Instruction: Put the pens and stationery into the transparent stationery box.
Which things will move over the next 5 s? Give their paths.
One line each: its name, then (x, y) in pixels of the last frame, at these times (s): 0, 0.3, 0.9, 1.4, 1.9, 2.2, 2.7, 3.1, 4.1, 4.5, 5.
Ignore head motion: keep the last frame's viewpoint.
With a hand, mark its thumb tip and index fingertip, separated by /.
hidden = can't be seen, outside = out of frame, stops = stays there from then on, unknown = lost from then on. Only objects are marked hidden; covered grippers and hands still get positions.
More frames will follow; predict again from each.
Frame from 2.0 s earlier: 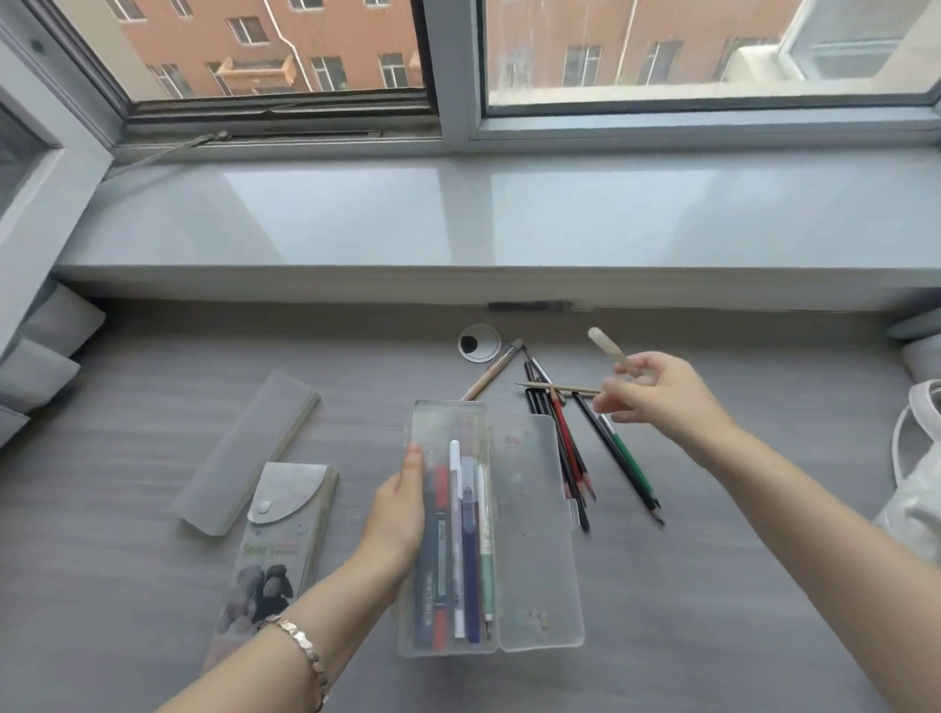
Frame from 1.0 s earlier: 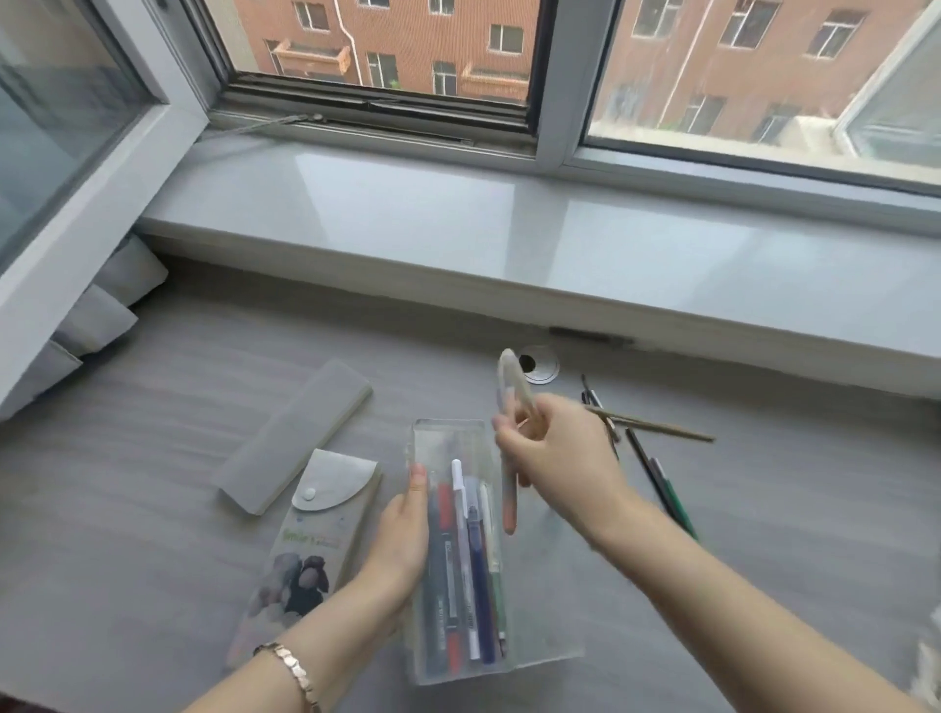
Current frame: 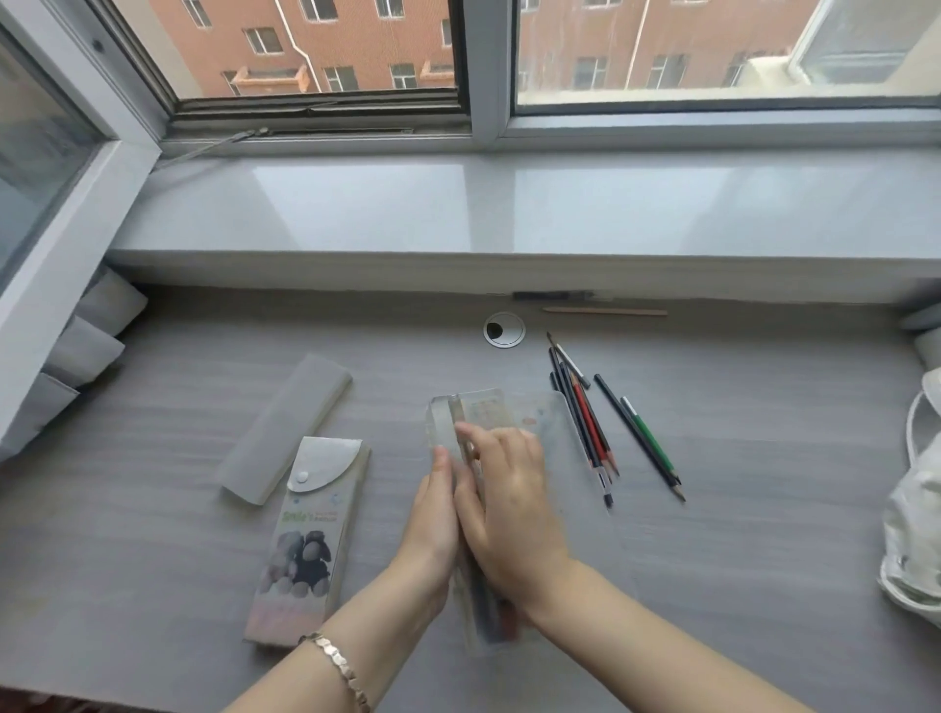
transparent stationery box with stickers: (488, 522) (511, 528) (525, 483) (507, 450) (492, 489) (501, 516) (529, 541) (527, 550) (560, 565) (554, 580) (560, 555)
translucent white pen: (463, 508) (476, 517) (494, 499) (468, 459) (450, 501) (457, 525) (484, 546) (500, 557) (513, 609) hidden hidden
peach pen: (487, 549) (504, 555) (514, 514) (484, 465) (469, 516) (479, 543) (506, 569) (523, 582) (535, 597) (549, 603) (573, 611)
dark blue pen with clear cap: (553, 295) (553, 295) (553, 295) (554, 312) (585, 435) (636, 412) (614, 438) (555, 571) (499, 615) (517, 595) hidden
left hand: (445, 446)/(495, 460) (458, 440)/(491, 441) (484, 397)/(515, 408) (454, 371)/(482, 391) (430, 410)/(465, 424) (429, 428)/(456, 437) (464, 445)/(500, 465) (478, 453)/(518, 482) (500, 480)/(537, 508) (482, 467)/(559, 491) (524, 493)/(537, 506)
right hand: (461, 461)/(458, 421) (491, 451)/(483, 419) (513, 404)/(502, 374) (567, 324)/(572, 306) (572, 433)/(593, 450) (616, 411)/(615, 360) (606, 472)/(595, 462) (520, 525)/(527, 538) (647, 478)/(636, 514) (581, 557)/(564, 484) (537, 559)/(556, 485)

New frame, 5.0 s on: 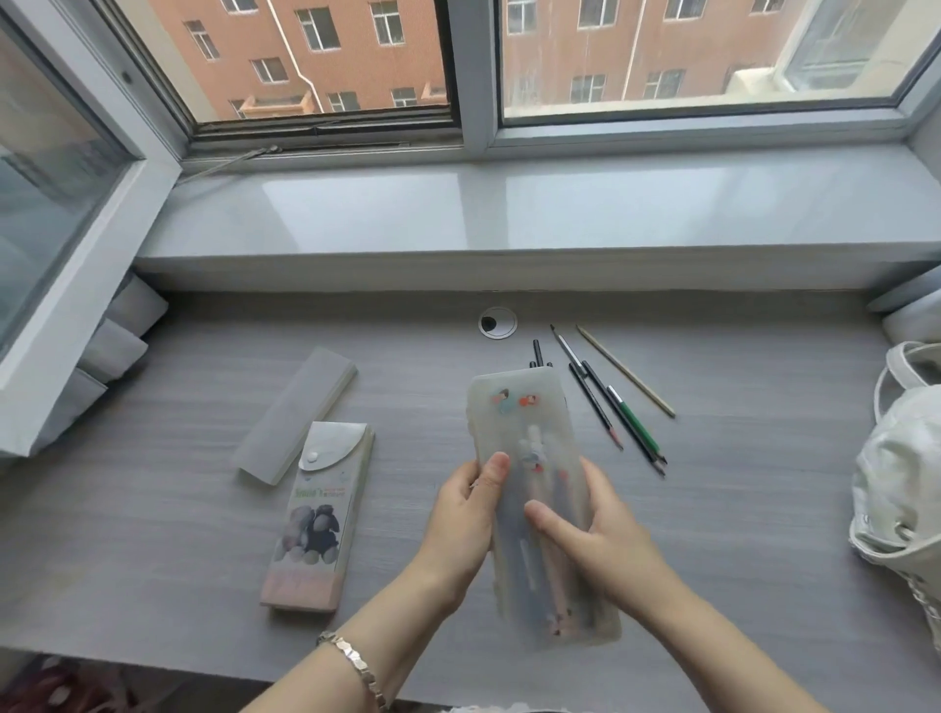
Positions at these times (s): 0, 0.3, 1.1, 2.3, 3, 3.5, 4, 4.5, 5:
transparent stationery box with stickers: (541, 503) (516, 525) (392, 480) stops
slim frosted pencil case: (294, 416) (294, 416) (295, 408) (535, 471) (518, 475) (521, 489) (533, 515) (482, 481) (488, 496)
peach pen: (553, 551) (515, 559) (393, 498) (393, 498) (393, 498) (393, 498) (393, 498) hidden hidden
green and black pencil pair: (628, 419) (628, 419) (628, 419) (628, 419) (614, 406) (605, 412) (532, 533) (467, 484) (476, 501)
red and black pencil pair: (541, 360) (541, 360) (541, 360) (541, 360) (541, 360) (541, 360) (541, 360) (564, 425) (569, 395)
black pencil with red tip: (595, 406) (595, 406) (595, 406) (595, 406) (595, 406) (597, 404) (581, 378) stops
left hand: (508, 451)/(523, 467) (436, 451)/(454, 489) (301, 433)/(264, 422) (553, 447)/(544, 443) (489, 415)/(490, 435) (493, 431)/(489, 446) (522, 446)/(527, 462) (459, 421)/(449, 425) (463, 433)/(462, 440)
right hand: (521, 507)/(539, 447) (498, 511)/(520, 490) (446, 487)/(437, 484) (557, 446)/(523, 446) (617, 415)/(631, 405) (618, 433)/(617, 435) (568, 511)/(529, 527) (565, 426)/(576, 418) (565, 407)/(575, 427)

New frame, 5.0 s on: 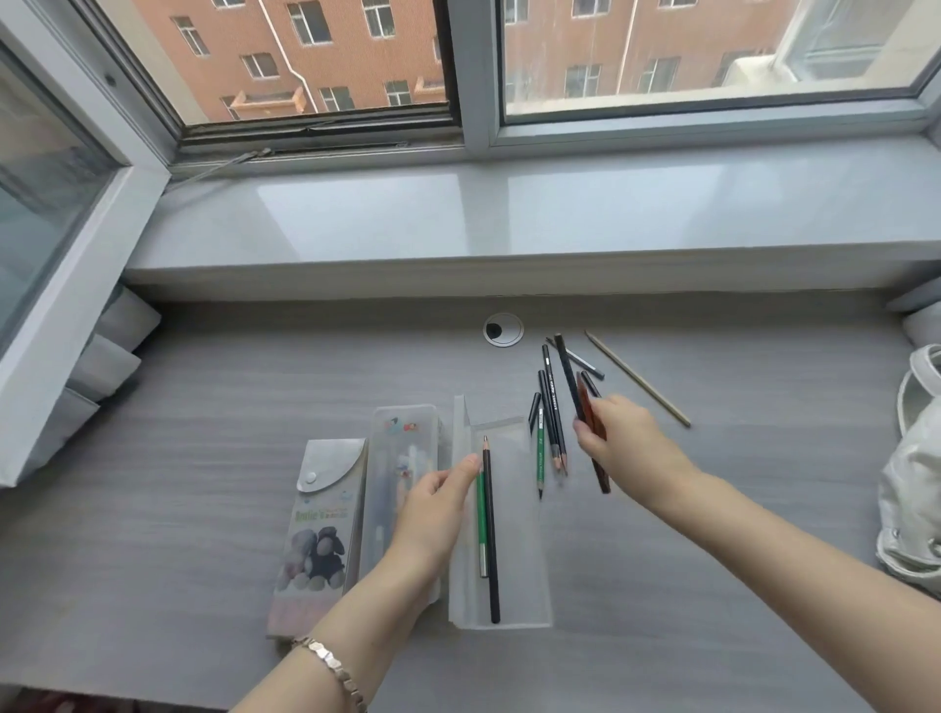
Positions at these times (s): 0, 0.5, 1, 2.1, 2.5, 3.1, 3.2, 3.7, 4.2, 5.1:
slim frosted pencil case: (501, 520) (531, 532) (507, 502) (511, 499) (498, 500) (481, 509) (481, 506) (517, 506) (521, 502) (521, 451)
green and black pencil pair: (488, 523) (514, 534) (494, 503) (499, 498) (482, 501) (458, 513) (458, 510) (499, 508) (513, 506) (503, 450)
red and black pencil pair: (585, 413) (551, 518) (532, 497) (534, 487) (524, 485) (499, 500) (501, 497) (540, 498) (548, 461) (543, 434)
pair of black pencils: (553, 413) (553, 413) (553, 413) (543, 450) (497, 508) (474, 522) (475, 518) (520, 524) (531, 527) (520, 471)
short green and black pencil pair: (537, 438) (537, 438) (537, 438) (537, 438) (537, 438) (553, 469) (546, 457) (527, 495) (529, 469) (531, 427)
black pencil with red tip: (593, 388) (593, 388) (593, 388) (593, 388) (593, 388) (593, 388) (593, 388) (593, 388) (593, 388) (600, 366)
left hand: (474, 454)/(472, 459) (511, 446)/(507, 465) (476, 435)/(473, 449) (481, 434)/(480, 447) (466, 437)/(466, 445) (443, 446)/(449, 462) (441, 443)/(446, 458) (483, 438)/(479, 450) (494, 436)/(501, 446) (487, 390)/(484, 408)
right hand: (579, 422)/(590, 444) (571, 505)/(539, 504) (575, 441)/(545, 428) (521, 399)/(550, 433) (483, 465)/(494, 434) (562, 459)/(540, 459) (561, 452)/(546, 447) (508, 506)/(515, 459) (498, 498)/(507, 461) (595, 387)/(574, 369)

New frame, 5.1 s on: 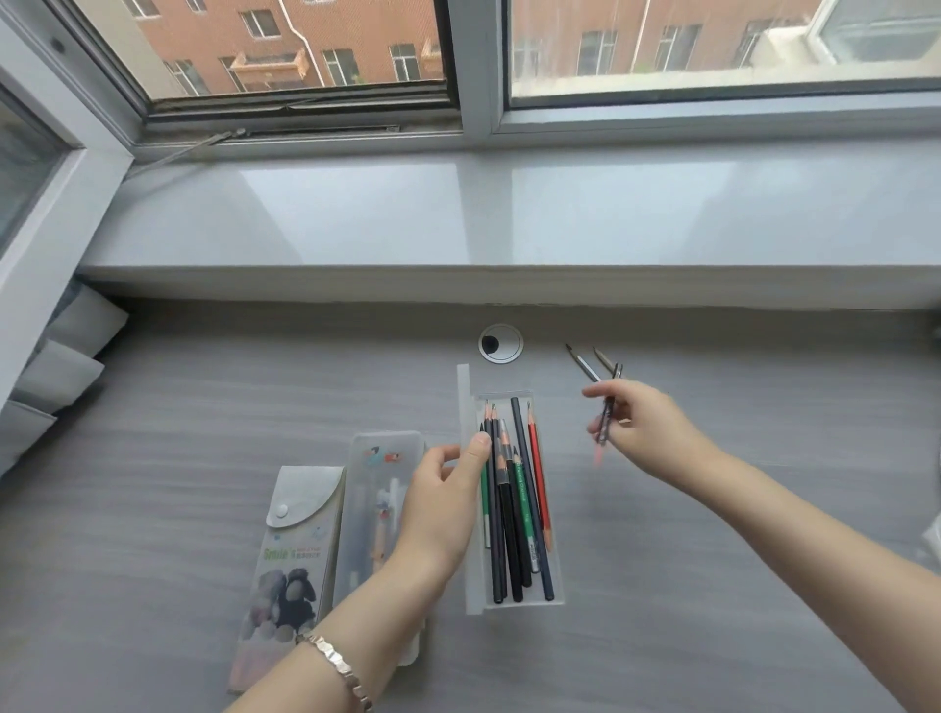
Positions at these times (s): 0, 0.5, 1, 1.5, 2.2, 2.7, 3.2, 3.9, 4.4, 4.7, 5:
slim frosted pencil case: (512, 500) (504, 478) (508, 494) (514, 513) (569, 570) (563, 601) (572, 601) (531, 567) (531, 629) (494, 624) (403, 554)
long wooden paintbrush: (610, 366) (606, 369) (603, 371) (634, 446) (575, 491) (577, 515) (591, 573) (560, 528) hidden hidden hidden
green and black pencil pair: (491, 503) (484, 482) (489, 496) (494, 510) (562, 556) (554, 573) (550, 581) hidden hidden hidden hidden
red and black pencil pair: (537, 490) (530, 471) (533, 487) (537, 504) (597, 498) (594, 510) (600, 549) hidden hidden hidden hidden
pair of black pencils: (510, 522) (504, 499) (508, 514) (514, 528) (583, 581) (573, 605) (568, 597) hidden hidden hidden hidden
short green and black pencil pair: (522, 500) (514, 478) (518, 495) (525, 514) hidden hidden hidden hidden hidden hidden hidden
black pencil with red tip: (607, 415) (572, 369) (602, 375) (619, 389) (583, 528) (592, 559) (573, 591) hidden hidden hidden hidden
small silver paintbrush: (585, 366) (574, 353) (587, 360) (617, 376) (571, 490) (575, 524) hidden hidden hidden hidden hidden
left hand: (475, 430)/(472, 444) (472, 408)/(472, 426) (478, 421)/(477, 439) (485, 436)/(477, 446) (541, 455)/(550, 489) (531, 492)/(539, 505) (549, 513)/(529, 499) (531, 500)/(472, 472) (583, 555)/(490, 496) (552, 586)/(456, 512) (454, 538)/(367, 457)
right hand: (599, 422)/(576, 399) (592, 377)/(584, 360) (602, 377)/(623, 369) (619, 402)/(626, 409) (573, 554)/(589, 548) (581, 548)/(577, 491) (598, 557)/(560, 544) (584, 577)/(542, 560) (520, 613)/(504, 583) (502, 631)/(519, 650) (480, 622)/(455, 610)

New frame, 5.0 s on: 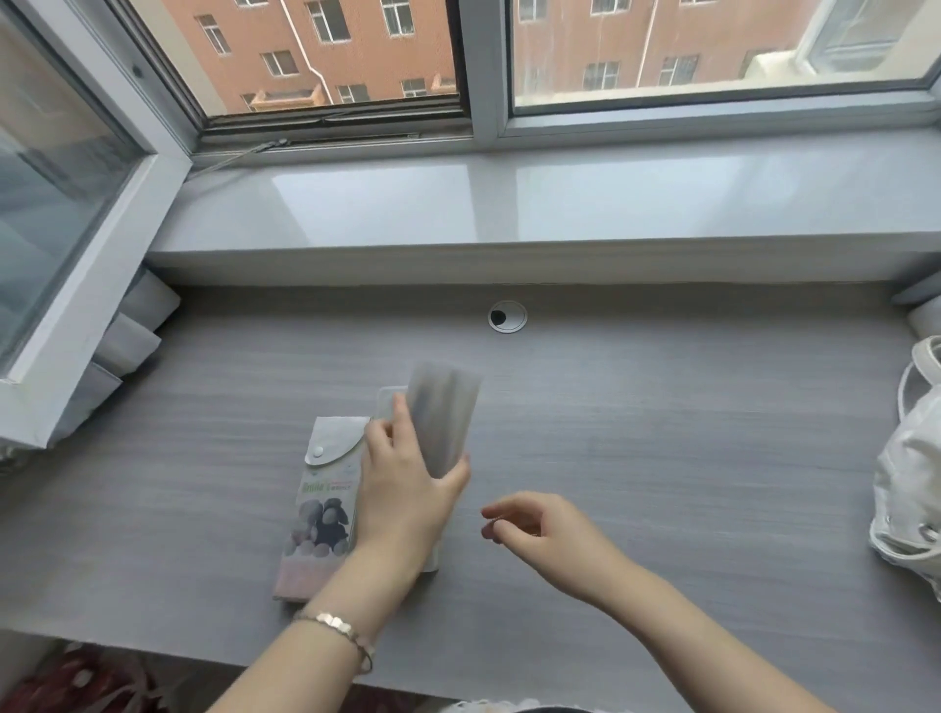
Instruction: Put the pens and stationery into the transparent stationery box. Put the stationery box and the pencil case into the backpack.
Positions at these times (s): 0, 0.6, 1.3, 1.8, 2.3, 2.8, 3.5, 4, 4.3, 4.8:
slim frosted pencil case: (429, 448) (348, 482) stops
white quilted backpack: (910, 478) (910, 478) outside (793, 483) (606, 461) (611, 466) (613, 472) stops
left hand: (470, 452)/(397, 387) (479, 441)/(463, 413) (804, 480)/(791, 459) (772, 540)/(758, 497) (556, 497)/(532, 521) (558, 502)/(553, 519) (570, 520)/(558, 544) (564, 572)/(578, 451) (535, 585)/(566, 503) (532, 555)/(572, 496)
right hand: (492, 519)/(471, 511) (586, 499)/(565, 491) outside (750, 425)/(801, 451) (593, 478)/(613, 485) (622, 500)/(624, 507) (630, 524)/(623, 517) (618, 572)/(653, 625) (590, 507)/(639, 483) (609, 452)/(657, 452)

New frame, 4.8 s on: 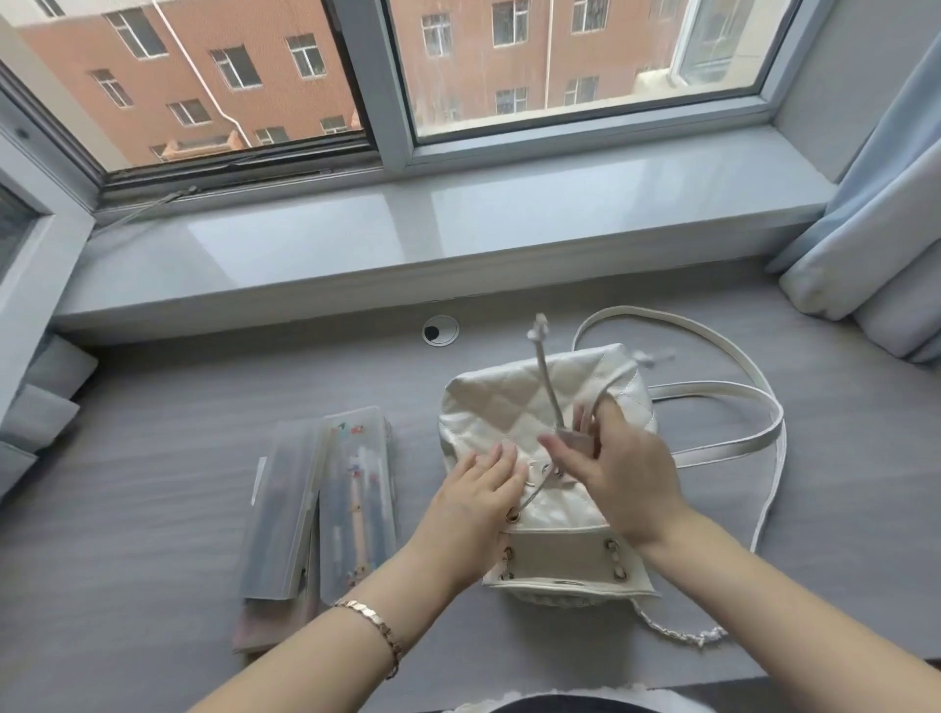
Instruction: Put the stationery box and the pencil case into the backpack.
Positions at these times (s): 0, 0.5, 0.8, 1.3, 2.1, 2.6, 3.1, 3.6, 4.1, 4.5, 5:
transparent stationery box with stickers: (357, 503) (357, 503) (357, 503) (357, 503) (372, 502) (471, 374) (589, 360) (570, 444) (550, 469) stops
white quilted backpack: (551, 463) (556, 445) (579, 420) (574, 467) (586, 483) (611, 477) (613, 485) (626, 477) (630, 493) (638, 488) (617, 504)
left hand: (488, 550)/(517, 486) (492, 427)/(504, 420) (532, 322)/(512, 328) (484, 363)/(482, 371) (413, 507)/(355, 452) (515, 411)/(458, 269) (509, 398)/(521, 426) (483, 449)/(542, 387) (485, 465)/(531, 391) (509, 459)/(567, 401) (322, 495)/(254, 459)
right hand: (535, 435)/(574, 427) (545, 469)/(532, 471) (609, 498)/(586, 474) (550, 504)/(554, 494) (557, 387)/(548, 386) (534, 331)/(529, 390) (588, 326)/(590, 305) (592, 453)/(590, 411) (557, 480)/(541, 425) (552, 486)/(566, 423) (528, 432)/(513, 432)

